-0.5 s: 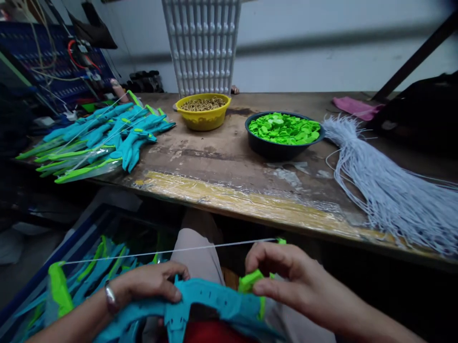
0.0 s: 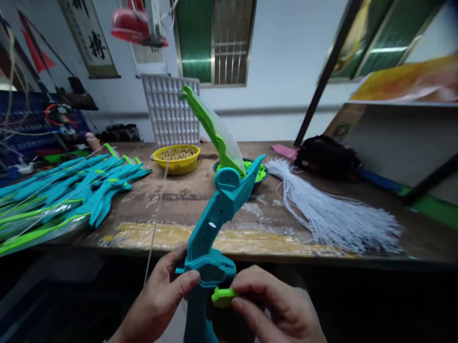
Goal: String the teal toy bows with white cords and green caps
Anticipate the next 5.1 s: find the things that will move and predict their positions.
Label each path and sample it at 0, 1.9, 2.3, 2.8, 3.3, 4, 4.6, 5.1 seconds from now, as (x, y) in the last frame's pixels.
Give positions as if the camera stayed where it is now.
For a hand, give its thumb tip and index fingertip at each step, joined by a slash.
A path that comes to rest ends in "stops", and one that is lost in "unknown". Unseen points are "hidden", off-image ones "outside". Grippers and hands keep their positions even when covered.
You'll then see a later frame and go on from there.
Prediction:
teal toy bow with green limbs: (206, 269) (143, 232) (148, 219) (153, 227) (188, 213) (196, 218) (197, 217) (200, 221)
green plastic cap: hidden hidden hidden hidden (216, 195) (201, 218) stops
left hand: (199, 271)/(203, 249) (144, 226)/(145, 211) (140, 211)/(166, 207) (138, 229)/(171, 218) (181, 209)/(200, 211) (206, 223)/(210, 224) (205, 224)/(213, 228) (208, 224)/(212, 232)

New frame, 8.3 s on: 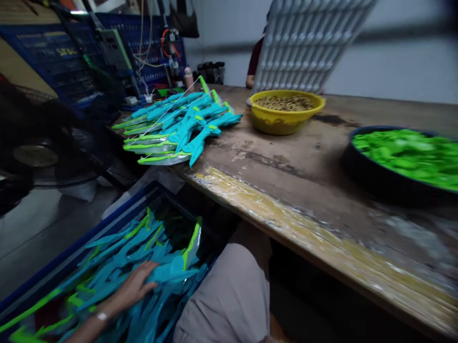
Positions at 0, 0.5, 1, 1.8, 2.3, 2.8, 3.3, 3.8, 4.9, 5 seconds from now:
teal toy bow with green limbs: (147, 278) outside outside outside outside outside hidden hidden (263, 334) (263, 334)
white cord: hidden outside outside outside hidden hidden hidden hidden outside (326, 307)

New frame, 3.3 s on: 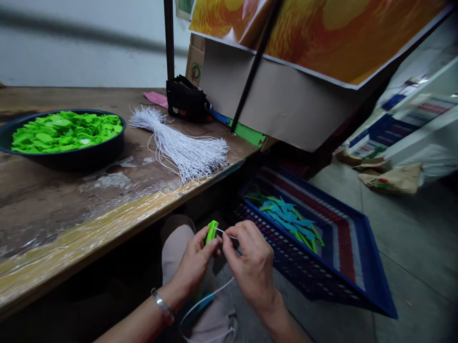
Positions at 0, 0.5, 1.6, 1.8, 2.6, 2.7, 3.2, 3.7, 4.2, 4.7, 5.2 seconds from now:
white cord: (218, 289) (217, 289) (123, 265) (41, 339) hidden hidden hidden hidden hidden hidden hidden
left hand: (224, 237)/(221, 229) (229, 242)/(226, 233) (57, 271)/(68, 282) unknown

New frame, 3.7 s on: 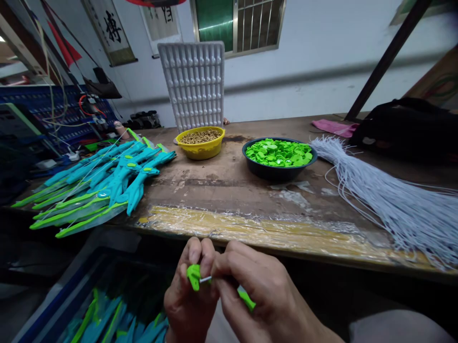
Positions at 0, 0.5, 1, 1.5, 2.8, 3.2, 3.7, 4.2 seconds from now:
teal toy bow with green limbs: (245, 298) (247, 298) (245, 313) (246, 313) (266, 325) (268, 330) (262, 328) (270, 342)
white cord: (205, 279) (208, 281) (233, 305) (236, 303) (291, 307) (288, 311) (270, 293) (284, 319)
left hand: (184, 265)/(193, 270) (188, 265)/(198, 268) (211, 250)/(218, 255) (230, 241)/(232, 239) (259, 262)/(259, 268) (258, 263)/(259, 272) (256, 259)/(252, 267) (263, 274)/(258, 284)
right hand: (224, 278)/(209, 287) (223, 279)/(213, 292) (230, 263)/(232, 290) (239, 255)/(228, 255) (259, 255)/(268, 263) (261, 264)/(265, 275) (268, 270)/(258, 278) (266, 276)/(262, 284)

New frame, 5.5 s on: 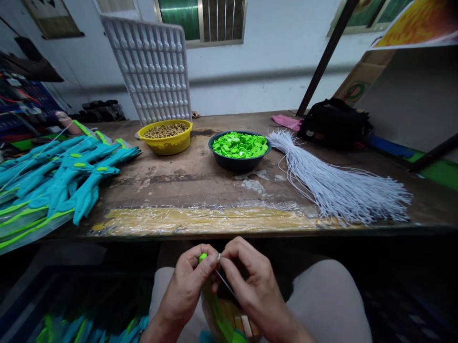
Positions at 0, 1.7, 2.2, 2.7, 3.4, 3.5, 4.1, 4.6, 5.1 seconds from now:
teal toy bow with green limbs: (225, 326) hidden hidden hidden (172, 234) (184, 235) (223, 238) (218, 244) (222, 244)
white cord: (225, 283) hidden hidden hidden (104, 274) (116, 278) (177, 291) (166, 302) (165, 300)
green plastic cap: hidden hidden hidden hidden (246, 140) (237, 154) (226, 238) (229, 243) (227, 245)
right hand: (224, 256)/(227, 274) (278, 210)/(283, 220) (239, 150)/(241, 147) (236, 152)/(238, 151) (238, 145)/(242, 147) (231, 156)/(238, 156) (234, 251)/(229, 251) (224, 254)/(226, 240) (221, 262)/(228, 237)

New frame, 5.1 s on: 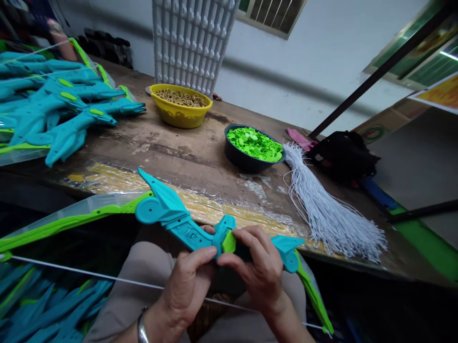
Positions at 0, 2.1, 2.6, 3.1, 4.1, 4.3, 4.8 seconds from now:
teal toy bow with green limbs: (223, 239) hidden (136, 195) (152, 211) (177, 234) (194, 254) (207, 279)
white cord: (147, 284) hidden (186, 157) (200, 210) (226, 257) (229, 308) (251, 329)
green plastic cap: hidden hidden hidden (269, 135) (238, 170) (216, 258) (215, 285)
right hand: (219, 258)/(233, 234) (240, 177)/(236, 176) (253, 142)/(255, 142) (270, 130)/(267, 134) (239, 169)/(236, 165) (217, 255)/(215, 247) (211, 274)/(203, 278)

